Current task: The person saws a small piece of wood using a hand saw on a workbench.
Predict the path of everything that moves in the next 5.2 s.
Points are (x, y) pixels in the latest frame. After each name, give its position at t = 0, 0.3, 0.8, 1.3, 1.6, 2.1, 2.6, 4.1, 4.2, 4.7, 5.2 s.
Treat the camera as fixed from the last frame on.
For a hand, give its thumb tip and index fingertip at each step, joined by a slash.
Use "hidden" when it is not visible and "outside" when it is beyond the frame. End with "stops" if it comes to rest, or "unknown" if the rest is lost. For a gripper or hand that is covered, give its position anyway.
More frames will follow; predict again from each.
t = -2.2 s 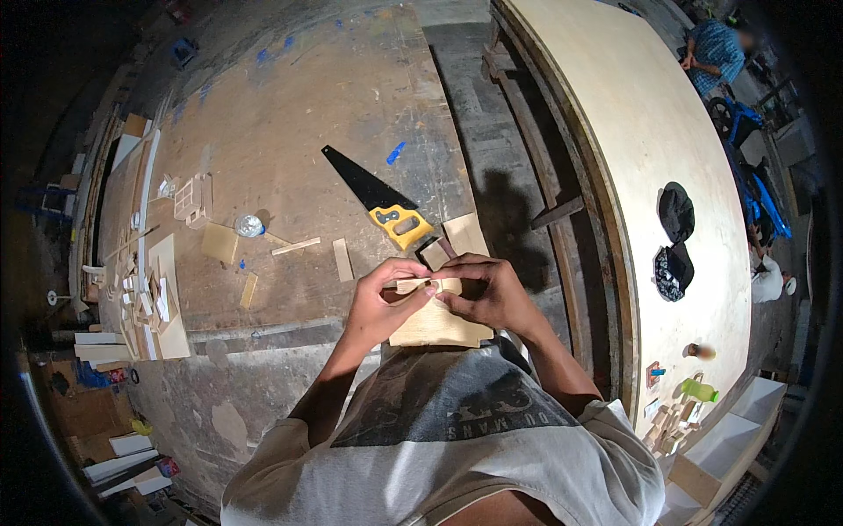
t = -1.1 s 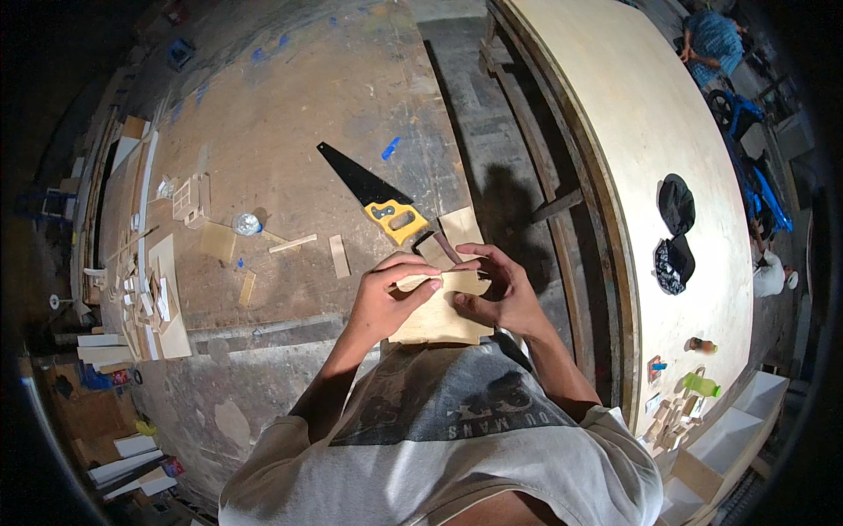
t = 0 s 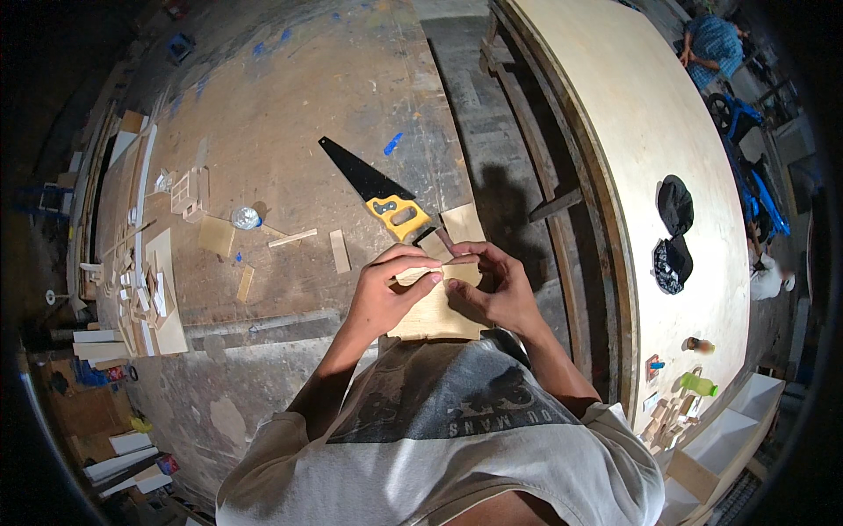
notched plywood panel with thin strip: (435, 305) (432, 305) (427, 304) (428, 286) (429, 281) (428, 266) (427, 258) (433, 270) stops
left hand: (436, 279)/(438, 264) (435, 277)/(433, 264) (430, 278)/(429, 264) (430, 267)/(420, 236) (431, 258)/(424, 230) (432, 244)/(420, 231) (418, 235)/(410, 231) (434, 249)/(428, 242) stops
right hand: (451, 286)/(456, 250) (450, 287)/(454, 252) (444, 284)/(448, 251) (441, 260)/(451, 231) (441, 255)/(451, 229) (441, 240)/(451, 221) (475, 243)/(464, 226) (448, 246)/(455, 243) stops

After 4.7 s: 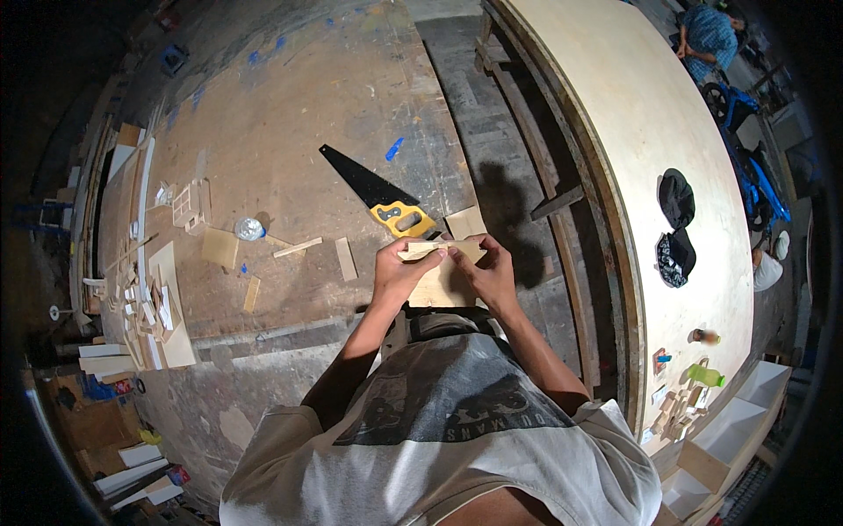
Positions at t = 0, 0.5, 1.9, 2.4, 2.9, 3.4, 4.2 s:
right hand: (453, 250)/(460, 246) (452, 250)/(459, 243) (451, 249)/(460, 242) (452, 251)/(461, 244) (454, 251)/(463, 244) (454, 253)/(465, 245) (450, 268)/(469, 248)

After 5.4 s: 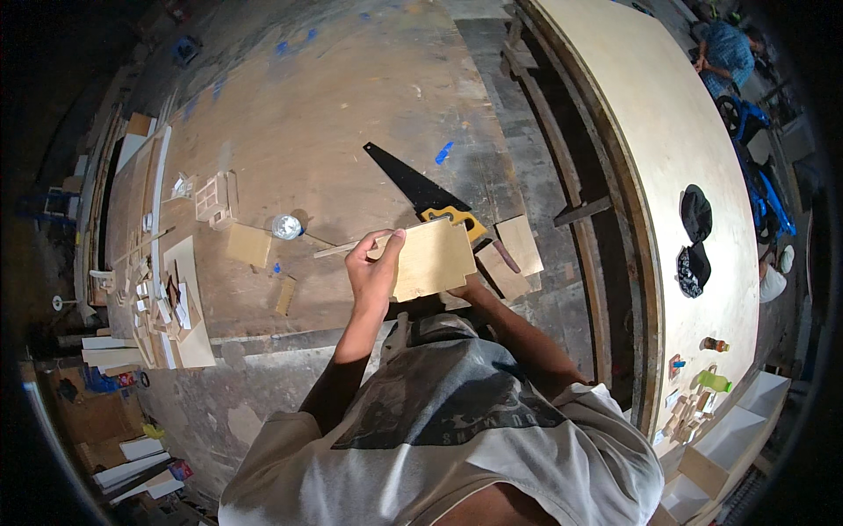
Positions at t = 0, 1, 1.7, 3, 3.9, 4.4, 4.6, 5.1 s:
hand saw with yellow handle: (428, 197) (420, 196) (526, 247) (490, 297) (539, 321) (531, 335) (529, 336) (506, 333)
notched plywood panel with thin strip: (428, 259) (388, 266) (463, 270) (488, 275) (477, 283) (501, 290) stops
left hand: (396, 234)/(394, 235) (359, 246)/(356, 243) (433, 250)/(428, 247) (443, 269)/(439, 263) (439, 260)/(435, 256) (465, 280)/(457, 273) (464, 280)/(456, 271) (454, 286)/(449, 275)
right hand: (436, 272)/(435, 261) (460, 246)/(449, 229) (532, 341)/(541, 346) (496, 385)/(500, 381) (528, 401)/(533, 404) (524, 409)/(533, 410) (523, 408)/(530, 410) (506, 414)/(512, 412)

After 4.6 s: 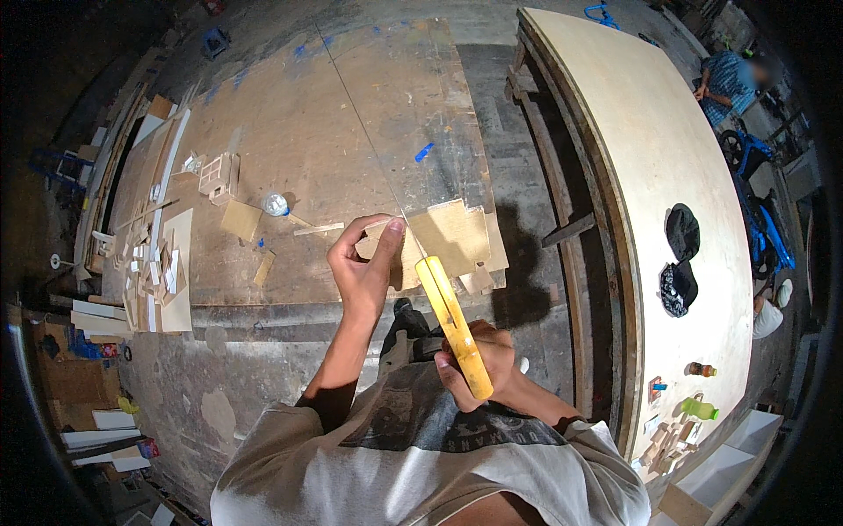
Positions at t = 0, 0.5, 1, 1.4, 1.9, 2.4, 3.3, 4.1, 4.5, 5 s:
hand saw with yellow handle: (414, 237) (397, 237) (410, 237) (422, 241) (435, 242) (400, 254) (432, 215) (369, 191) (345, 161) (345, 161)
notched plywood panel with thin strip: (432, 242) (432, 246) (434, 240) (424, 226) (437, 240) (433, 244) (388, 224) (314, 239) stops
left hand: (395, 226)/(393, 222) (389, 234)/(386, 225) (387, 223)/(386, 217) (380, 204)/(378, 200) (402, 220)/(394, 217) (391, 227)/(386, 221) (356, 200)/(356, 203) (294, 224)/(293, 221) (295, 227)/(293, 219) (301, 226)/(300, 214)
right hand: (440, 360)/(447, 361) (423, 366)/(429, 363) (425, 370)/(431, 367) (433, 367)/(438, 366) (449, 372)/(454, 373) (426, 371)/(432, 374) (460, 338)/(462, 340) (435, 280)/(436, 267) (402, 259)/(396, 247) (354, 197)/(358, 181)

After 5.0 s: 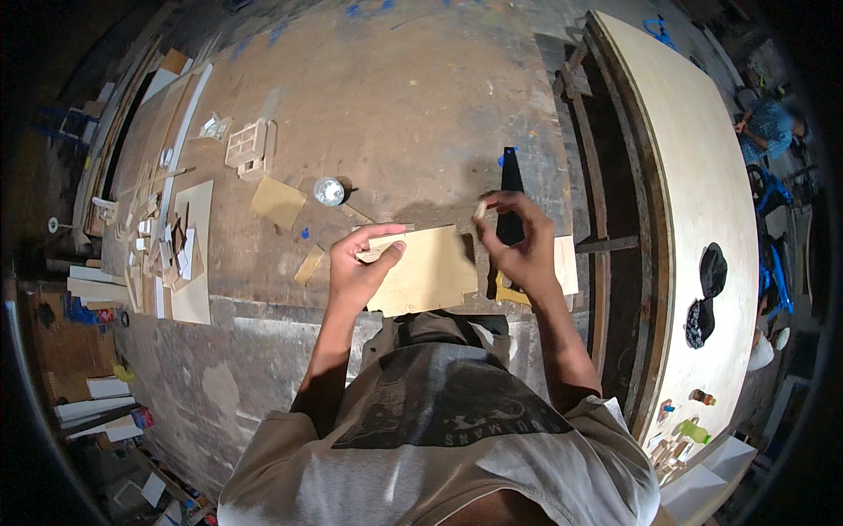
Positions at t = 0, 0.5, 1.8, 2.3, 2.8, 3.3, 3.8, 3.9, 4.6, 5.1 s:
notched plywood panel with thin strip: (420, 270) (434, 294) (450, 293) (444, 289) (443, 289) (444, 289) (445, 275) (448, 274) (444, 277) (444, 280)
tiny wood piece: (481, 209) (439, 254) (459, 246) (457, 248) (454, 251) (455, 252) (443, 245) stops
left hand: (401, 247)/(398, 229) (428, 257)/(430, 240) (446, 252)/(446, 245) (438, 242)/(442, 240) (431, 239)/(438, 240) (444, 249)/(443, 242) (444, 256)/(432, 234) (445, 255)/(430, 230) (443, 255)/(437, 235) (449, 255)/(437, 236)
right hand: (480, 224)/(486, 204) (450, 275)/(456, 241) (478, 263)/(468, 238) (462, 263)/(466, 225) (459, 263)/(472, 220) (460, 267)/(471, 230) (463, 264)/(474, 217) (472, 247)/(487, 209) (461, 258)/(473, 234) (460, 257)/(474, 232)

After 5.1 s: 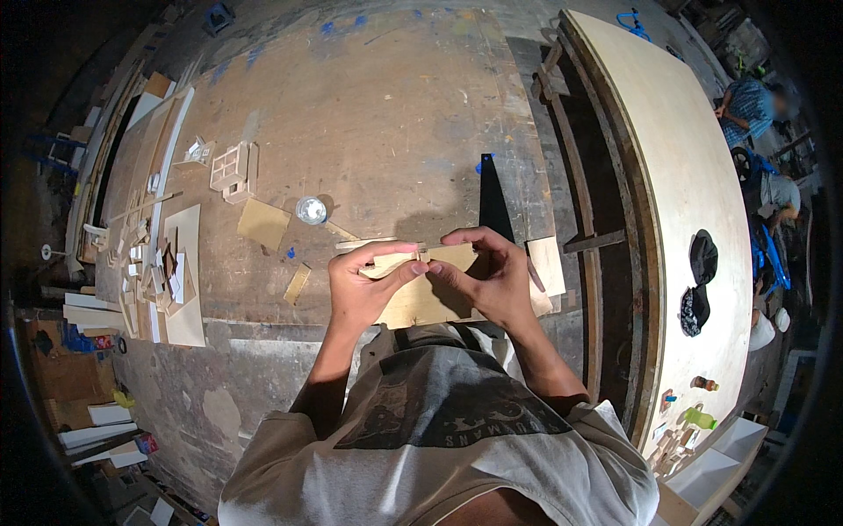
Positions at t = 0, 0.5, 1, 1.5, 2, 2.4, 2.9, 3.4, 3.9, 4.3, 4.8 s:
tiny wood piece: (424, 256) (424, 253) (422, 260) (426, 263) (425, 260) (428, 259) (436, 250) (446, 240) (441, 245) (439, 252) (443, 265)
left hand: (424, 266)/(412, 248) (425, 263)/(412, 238) (416, 267)/(408, 242) (423, 268)/(411, 239) (421, 265)/(414, 247) (421, 260)/(417, 247) (445, 241)/(443, 225) (440, 243)/(434, 224) (436, 247)/(431, 230) (436, 255)/(432, 236) (439, 270)/(431, 247)
right hand: (435, 268)/(448, 242) (436, 264)/(447, 241) (436, 272)/(447, 246) (440, 281)/(434, 255) (435, 275)/(429, 247) (438, 277)/(433, 248) (461, 258)/(463, 233) (460, 262)/(460, 231) (454, 265)/(453, 235) (453, 276)/(446, 245) (454, 288)/(451, 257)

